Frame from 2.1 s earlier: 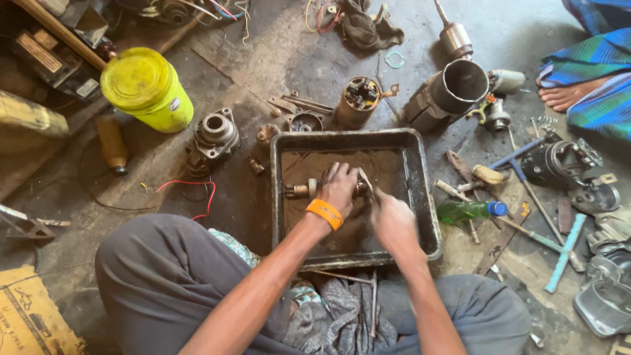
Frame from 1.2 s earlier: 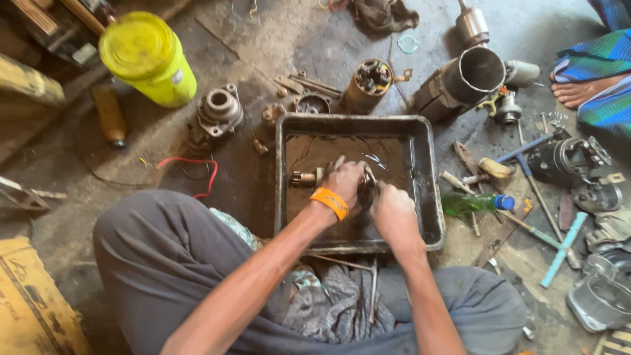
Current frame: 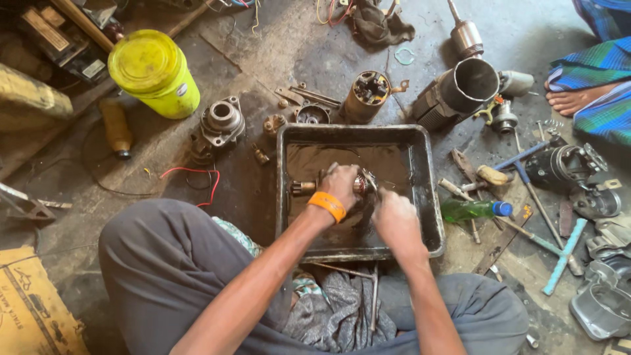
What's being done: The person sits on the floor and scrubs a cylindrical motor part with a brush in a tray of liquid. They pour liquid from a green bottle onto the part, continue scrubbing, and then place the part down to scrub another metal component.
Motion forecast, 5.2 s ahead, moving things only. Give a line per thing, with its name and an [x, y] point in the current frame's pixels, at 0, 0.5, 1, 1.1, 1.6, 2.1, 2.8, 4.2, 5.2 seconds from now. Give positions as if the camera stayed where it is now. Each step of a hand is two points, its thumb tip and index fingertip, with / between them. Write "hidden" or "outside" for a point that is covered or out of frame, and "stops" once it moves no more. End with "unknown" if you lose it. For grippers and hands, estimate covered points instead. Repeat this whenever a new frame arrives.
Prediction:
cylindrical motor armature with copper windings: [337, 185] [347, 176] [348, 171] [348, 164] [343, 180] [341, 179] [338, 189] [330, 183] [333, 178]
small brush with pale handle: [375, 188] [400, 192] [393, 189] [390, 187] [391, 188] [386, 184] [376, 187] [373, 187] [380, 207]
left hand: [356, 189]/[355, 177] [367, 190]/[370, 181] [378, 171]/[380, 156] [380, 171]/[377, 155] [371, 187]/[377, 162] [368, 187]/[377, 161] [357, 189]/[356, 172] [345, 194]/[349, 171] [343, 192]/[349, 155]
right hand: [384, 205]/[384, 200] [406, 212]/[413, 209] [396, 177]/[404, 174] [396, 176]/[405, 173] [399, 205]/[402, 195] [394, 208]/[395, 196] [384, 206]/[388, 198] [379, 206]/[381, 195] [380, 217]/[382, 213]

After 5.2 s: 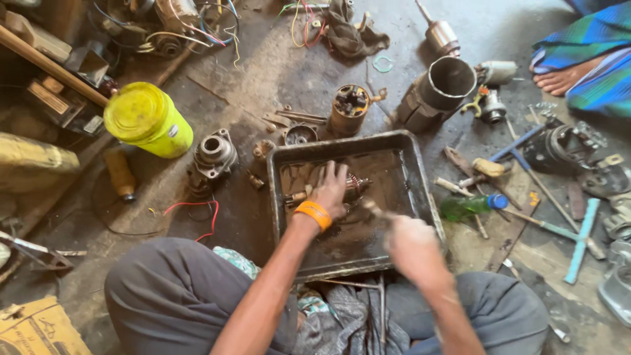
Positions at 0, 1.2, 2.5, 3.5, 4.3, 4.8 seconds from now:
cylindrical motor armature with copper windings: [333, 191] [340, 193] [340, 185] [345, 189] [345, 178] [351, 188]
small brush with pale handle: [383, 214] [378, 191] [372, 217] [380, 196] [379, 185] [380, 185]
left hand: [345, 203]/[346, 166] [351, 202]/[354, 183] [351, 194]/[351, 161] [360, 198]/[358, 178] [351, 193]/[344, 162] [353, 203]/[353, 176]
right hand: [384, 223]/[386, 219] [391, 211]/[390, 198] [383, 223]/[386, 214] [382, 206]/[385, 200] [385, 201]/[390, 192] [390, 206]/[391, 190]

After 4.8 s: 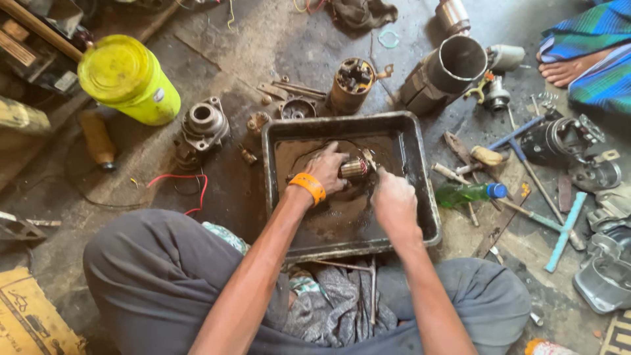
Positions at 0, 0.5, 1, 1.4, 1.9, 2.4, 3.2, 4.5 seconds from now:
cylindrical motor armature with copper windings: [345, 170] [344, 164] [343, 174] [340, 176] [343, 175] [346, 171] [327, 164] [286, 147]
small brush with pale handle: [376, 168] [381, 203] [373, 170] [377, 181] [380, 174] [379, 170] [378, 225] [373, 228]
left hand: [346, 184]/[347, 157] [347, 175]/[341, 139] [347, 187]/[351, 157] [350, 189]/[354, 158] [349, 190]/[353, 159] [346, 184]/[352, 157] [346, 175]/[343, 141] [277, 126]/[287, 121]
right hand: [384, 190]/[385, 173] [384, 203]/[385, 191] [384, 189]/[384, 178] [383, 192]/[385, 182] [389, 191]/[391, 182] [383, 196]/[385, 189] [376, 232]/[381, 215] [464, 182]/[450, 173]

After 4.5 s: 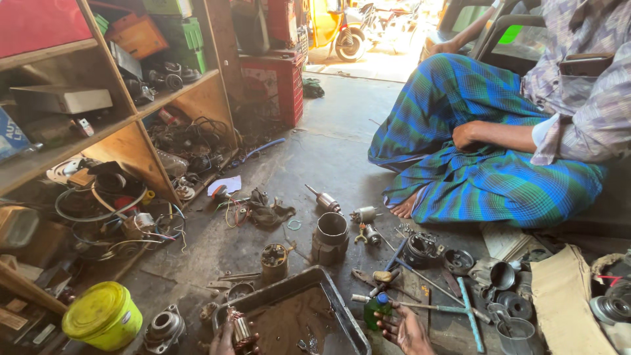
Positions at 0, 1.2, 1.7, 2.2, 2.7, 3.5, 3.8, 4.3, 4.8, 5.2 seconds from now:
cylindrical motor armature with copper windings: [242, 332] [306, 342] [320, 341] [318, 342] [306, 342] [307, 346] [301, 348] stops
green plastic bottle with blue cap: [377, 312] [375, 274] [344, 267] [360, 275] [360, 284] [368, 286] [376, 297] [372, 301] stops
left hand: [229, 315]/[238, 308] [285, 316]/[301, 316] [300, 318]/[312, 314] [299, 320]/[312, 315] [305, 316]/[299, 318] [289, 310]/[304, 315] [281, 315]/[297, 314] [278, 320]/[293, 323] [302, 329]/[294, 326] [294, 322]/[298, 326]
right hand: [399, 305]/[387, 302] [361, 286]/[366, 270] [330, 275]/[342, 262] [344, 284]/[353, 270] [343, 286]/[356, 271] [351, 287]/[363, 273] [355, 297]/[373, 279] [355, 301]/[371, 287] [351, 299]/[371, 285] [355, 299]/[377, 284]

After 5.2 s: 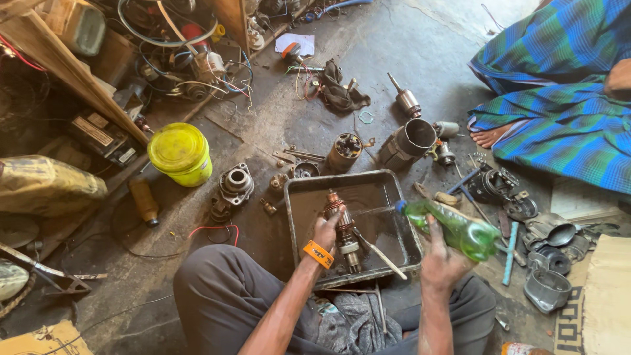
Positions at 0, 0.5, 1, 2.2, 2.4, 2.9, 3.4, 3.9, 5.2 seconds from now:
cylindrical motor armature with copper windings: [343, 231] [344, 228] [349, 226] [350, 221] [352, 220] [338, 240] stops
green plastic bottle with blue cap: [453, 228] [459, 227] [449, 221] [437, 202] [435, 195] [419, 194] [424, 193] [419, 199] [410, 210]
left hand: [342, 208]/[342, 211] [353, 218]/[345, 210] [355, 221]/[346, 204] [369, 219]/[350, 209] [370, 225]/[349, 199] [341, 213]/[344, 213] [315, 208]/[332, 210] [334, 213]/[338, 214] [324, 209]/[336, 216]
right hand: [434, 219]/[461, 212] [436, 216]/[458, 207] [428, 214]/[456, 207] [416, 197]/[440, 187] [415, 193]/[426, 184] [411, 196]/[408, 187] [415, 193]/[413, 183] [397, 202]/[411, 190] [394, 206]/[411, 195]

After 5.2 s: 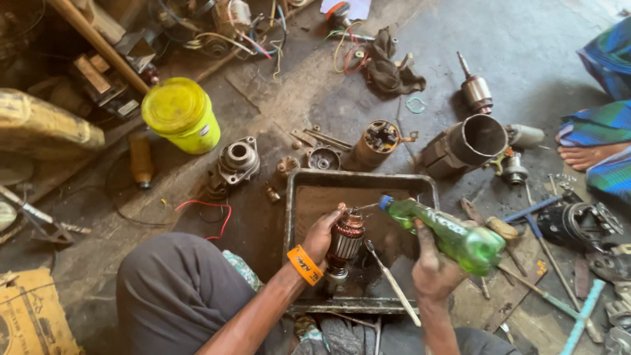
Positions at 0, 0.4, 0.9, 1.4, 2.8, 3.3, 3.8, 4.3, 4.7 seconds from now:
cylindrical motor armature with copper windings: [344, 246] [344, 244] [350, 228] [355, 228] [354, 230] [354, 231] [352, 223] [348, 252] [345, 248]
green plastic bottle with blue cap: [446, 234] [446, 238] [458, 240] [462, 246] [469, 245] [473, 248] [482, 227] [486, 222] [460, 245]
left hand: [340, 206]/[353, 217] [341, 216]/[350, 210] [370, 240]/[361, 215] [375, 245]/[361, 211] [376, 246]/[366, 209] [377, 247]/[369, 213] [376, 237]/[357, 201] [334, 208]/[342, 214] [328, 211]/[338, 223]
right hand: [424, 224]/[451, 215] [420, 228]/[448, 224] [429, 227]/[452, 225] [428, 231]/[450, 233] [437, 234]/[475, 227] [438, 235]/[473, 226] [456, 224]/[471, 210] [465, 224]/[476, 207] [433, 238]/[462, 230]

